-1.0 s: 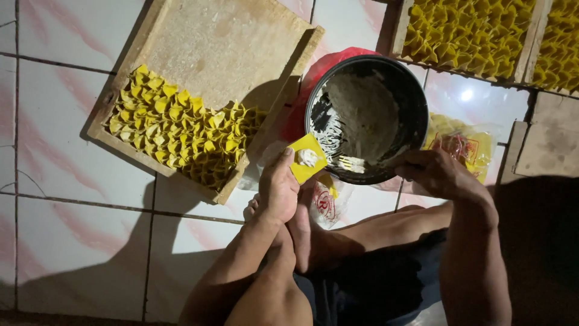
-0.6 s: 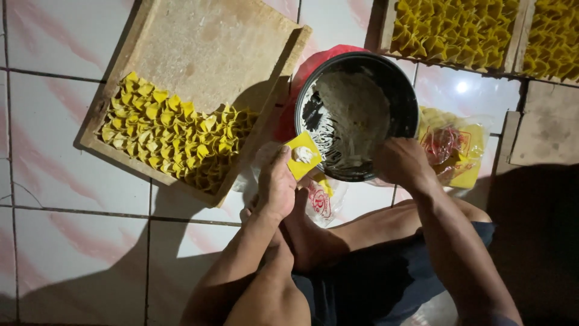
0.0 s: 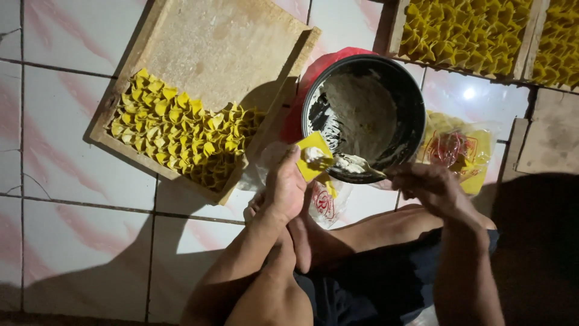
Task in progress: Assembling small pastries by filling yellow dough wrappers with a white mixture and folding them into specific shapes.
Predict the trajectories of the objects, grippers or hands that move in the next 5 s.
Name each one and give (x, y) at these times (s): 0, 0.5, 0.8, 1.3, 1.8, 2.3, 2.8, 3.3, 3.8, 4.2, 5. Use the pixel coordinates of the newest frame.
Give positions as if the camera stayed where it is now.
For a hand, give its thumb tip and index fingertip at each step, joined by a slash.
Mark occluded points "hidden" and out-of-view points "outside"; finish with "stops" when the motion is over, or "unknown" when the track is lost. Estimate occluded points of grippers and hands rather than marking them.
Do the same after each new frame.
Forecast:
yellow dough wrapper with white filling: (314, 156) (322, 158) (325, 162) (342, 182) (353, 178) (358, 184) (356, 190) (353, 192) (348, 187) (349, 195) (217, 100)
metal fork: (368, 169) (350, 178) (416, 177) (395, 169) (412, 163) (401, 179) (406, 172) (401, 173) (389, 162) (388, 160) (386, 148)
left hand: (297, 143)/(302, 144) (298, 144)/(305, 147) (305, 147)/(310, 152) (340, 164)/(349, 165) (354, 204)/(346, 162) (350, 186)/(355, 185) (350, 191)/(357, 186) (346, 192)/(352, 190) (339, 190)/(340, 184) (343, 193)/(359, 186) (217, 103)/(217, 97)
right hand: (407, 187)/(400, 178) (359, 196)/(361, 184) (377, 191)/(385, 172) (360, 185)/(362, 172) (368, 179)/(384, 159) (361, 184)/(371, 169) (358, 190)/(374, 168) (356, 191)/(375, 166) (357, 189)/(378, 155) (359, 188)/(379, 156) (366, 168)/(381, 145)

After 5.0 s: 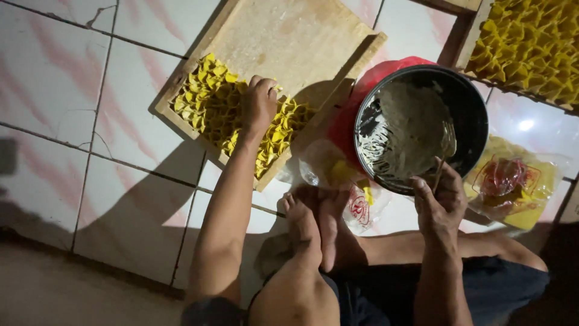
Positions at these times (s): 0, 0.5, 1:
left hand: (274, 92)/(276, 86) (274, 105)/(275, 92) (329, 177)/(335, 176)

